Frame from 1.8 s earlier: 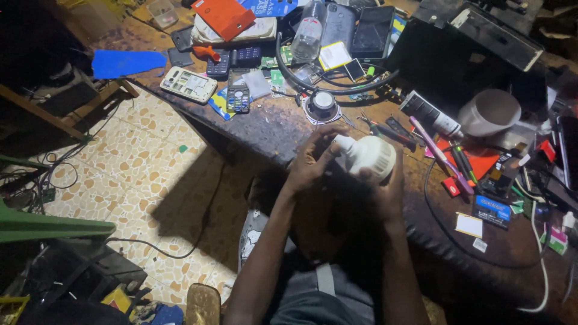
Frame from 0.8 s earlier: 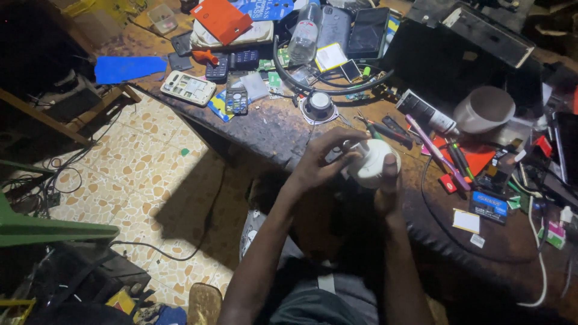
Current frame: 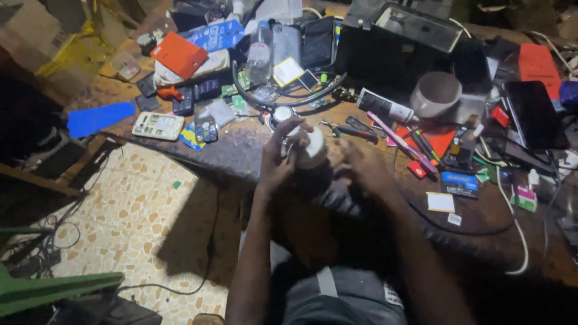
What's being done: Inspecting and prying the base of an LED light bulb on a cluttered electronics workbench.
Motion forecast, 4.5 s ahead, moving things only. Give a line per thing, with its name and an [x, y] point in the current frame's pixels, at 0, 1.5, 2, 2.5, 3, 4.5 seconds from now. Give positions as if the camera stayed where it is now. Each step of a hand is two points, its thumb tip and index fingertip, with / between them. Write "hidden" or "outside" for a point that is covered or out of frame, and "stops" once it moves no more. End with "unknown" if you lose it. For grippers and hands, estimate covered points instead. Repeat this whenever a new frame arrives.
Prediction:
left hand: [300, 141]/[301, 114] [307, 136]/[300, 110] [310, 136]/[302, 107] [312, 137]/[305, 109] [313, 138]/[304, 107] [307, 135]/[301, 111]
right hand: [344, 143]/[334, 138] [325, 118]/[324, 111] [311, 129]/[310, 125] [313, 131]/[313, 128] [315, 135]/[315, 132] [311, 129]/[312, 126]

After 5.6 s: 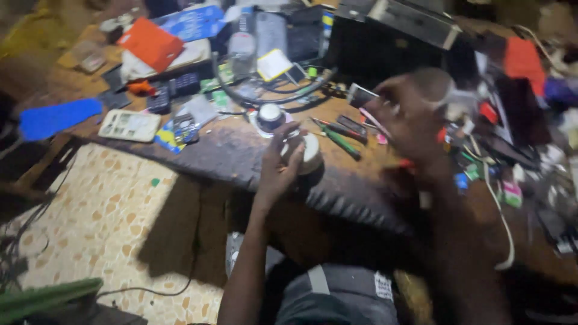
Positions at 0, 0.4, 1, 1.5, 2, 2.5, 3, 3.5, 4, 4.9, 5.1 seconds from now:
dark smartphone with purple screen: [517, 110] [522, 106] [513, 107] [493, 105] [493, 105] [493, 105] [493, 105] hidden hidden hidden hidden
left hand: [302, 146]/[299, 124] [307, 154]/[309, 132] [309, 156]/[311, 133] [297, 142]/[291, 118] [304, 148]/[298, 119] [305, 153]/[303, 123] [302, 146]/[298, 119] [294, 146]/[284, 119] [281, 142]/[284, 122] [288, 143]/[298, 126] [287, 145]/[295, 128]
right hand: [381, 105]/[382, 96] [506, 118]/[532, 120] [510, 107]/[572, 90] [304, 142]/[303, 134] [301, 141]/[299, 131] [308, 137]/[307, 138] [312, 144]/[311, 138] [316, 128]/[314, 130] [313, 130]/[309, 134] [322, 126]/[315, 129] [323, 125]/[316, 129]

